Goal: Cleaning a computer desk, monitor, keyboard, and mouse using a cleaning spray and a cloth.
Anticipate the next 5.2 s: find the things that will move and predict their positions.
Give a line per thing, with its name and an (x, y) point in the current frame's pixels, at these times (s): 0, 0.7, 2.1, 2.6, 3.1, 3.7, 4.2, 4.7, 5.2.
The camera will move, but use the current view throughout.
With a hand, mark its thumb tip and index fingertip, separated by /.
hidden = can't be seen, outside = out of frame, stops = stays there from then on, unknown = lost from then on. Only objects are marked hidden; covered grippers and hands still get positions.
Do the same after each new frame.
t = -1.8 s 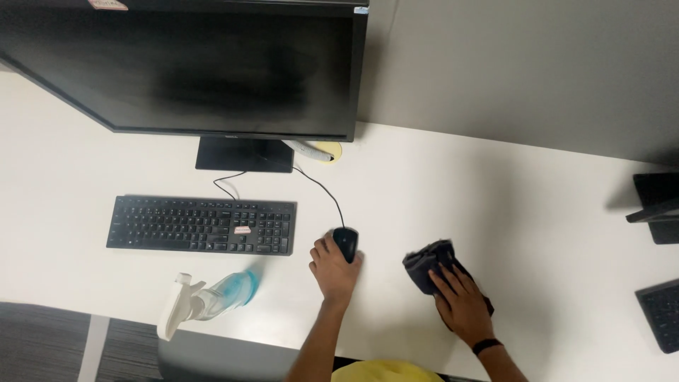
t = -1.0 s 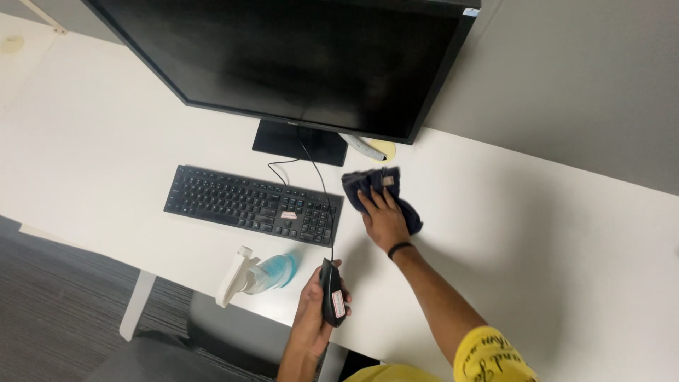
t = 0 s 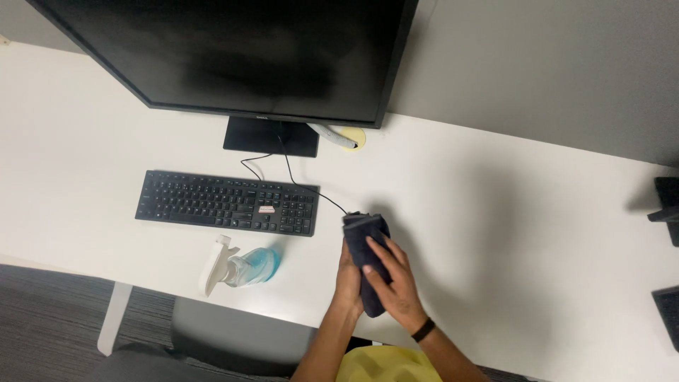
black wired mouse: hidden hidden (358, 250) (369, 251) (368, 257) (75, 258) stops
dark cleaning cloth: (368, 258) (362, 259) (375, 241) (381, 260) (401, 287) (405, 204) (533, 188) (441, 254) (310, 300)
spray bottle of blue cleaner: (243, 267) (243, 267) (243, 267) (243, 267) (243, 267) (243, 267) (265, 285) (189, 285) (173, 312)
left hand: (352, 238)/(360, 223) (350, 244)/(364, 229) (345, 237)/(345, 223) (361, 241)/(354, 235) (362, 261)/(337, 239) unknown
right hand: (373, 265)/(376, 237) (359, 266)/(361, 238) (383, 230)/(374, 218) (375, 262)/(384, 234) (381, 316)/(375, 288) (387, 206)/(390, 184) (503, 181)/(520, 164) (428, 276)/(430, 251) (305, 324)/(295, 298)

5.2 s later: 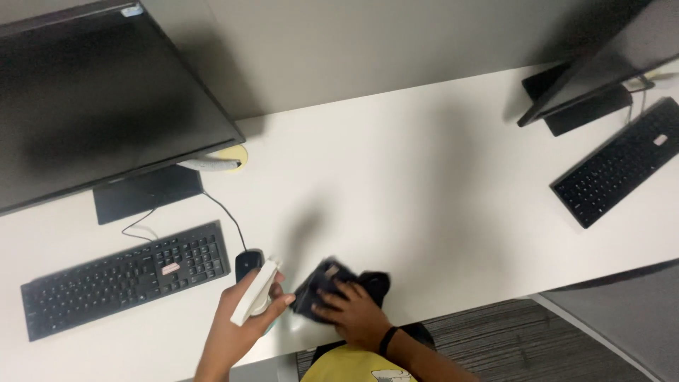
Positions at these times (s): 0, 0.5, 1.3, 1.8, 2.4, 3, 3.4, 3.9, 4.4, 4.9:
dark cleaning cloth: (336, 292) (360, 321) (348, 209) (408, 180) (279, 225) (342, 212) (410, 182) (294, 183) (419, 143) (422, 200)
spray bottle of blue cleaner: (262, 299) (361, 302) (219, 306) (193, 302) (181, 293) (163, 293) (178, 292) (187, 283) (189, 279) (231, 326)
left hand: (291, 299)/(282, 281) (361, 302)/(347, 293) (250, 288)/(249, 280) (229, 292)/(233, 292) (210, 295)/(214, 295) (199, 291)/(204, 287) (207, 289)/(210, 284) (194, 293)/(194, 290) (194, 297)/(194, 292) (238, 320)/(238, 317)
right hand: (341, 315)/(322, 295) (361, 361)/(346, 338) (324, 216)/(333, 194) (397, 193)/(395, 174) (291, 252)/(271, 238) (342, 237)/(334, 216) (388, 204)/(388, 183) (305, 202)/(288, 190) (407, 164)/(409, 142) (408, 226)/(409, 205)

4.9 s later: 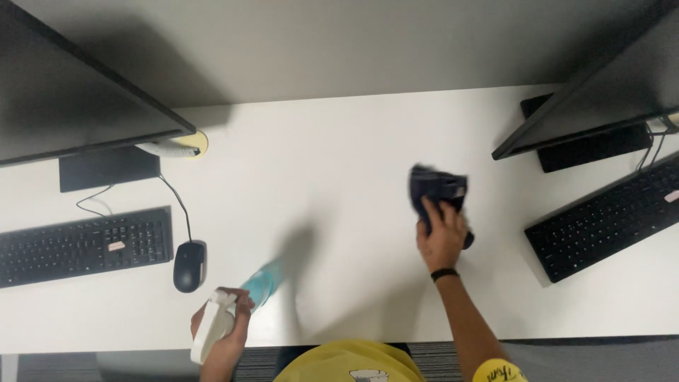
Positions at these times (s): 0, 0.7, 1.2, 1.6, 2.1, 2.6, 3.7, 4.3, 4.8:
dark cleaning cloth: (439, 199) (381, 241) (283, 234) (299, 172) (433, 198) (381, 206) (384, 233) (386, 219) (396, 163)
spray bottle of blue cleaner: (239, 306) (232, 350) (228, 368) (220, 369) (261, 325) (276, 323) (227, 290) (256, 293) (268, 297)
left hand: (242, 297)/(242, 294) (241, 341)/(243, 338) (228, 364)/(231, 369) (222, 363)/(222, 369) (268, 323)/(268, 322) (285, 318)/(285, 320) (244, 287)/(244, 286) (269, 290)/(266, 291) (268, 310)/(267, 310)
right hand: (422, 224)/(426, 203) (397, 264)/(388, 243) (283, 267)/(274, 246) (311, 195)/(296, 177) (438, 225)/(431, 203) (373, 235)/(369, 212) (384, 260)/(380, 239) (393, 250)/(379, 228) (405, 189)/(395, 169)

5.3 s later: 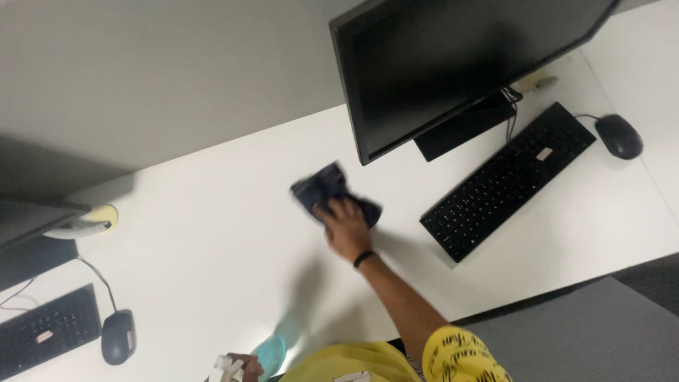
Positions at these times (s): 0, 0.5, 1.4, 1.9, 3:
dark cleaning cloth: (331, 197) (398, 236) (382, 235) (375, 257) (443, 214)
spray bottle of blue cleaner: (252, 346) (266, 342) (255, 320) (317, 291) (341, 232)
right hand: (331, 227)/(320, 209) (407, 262)/(397, 241) (391, 265)/(372, 249) (390, 287)/(368, 272) (458, 235)/(439, 226)

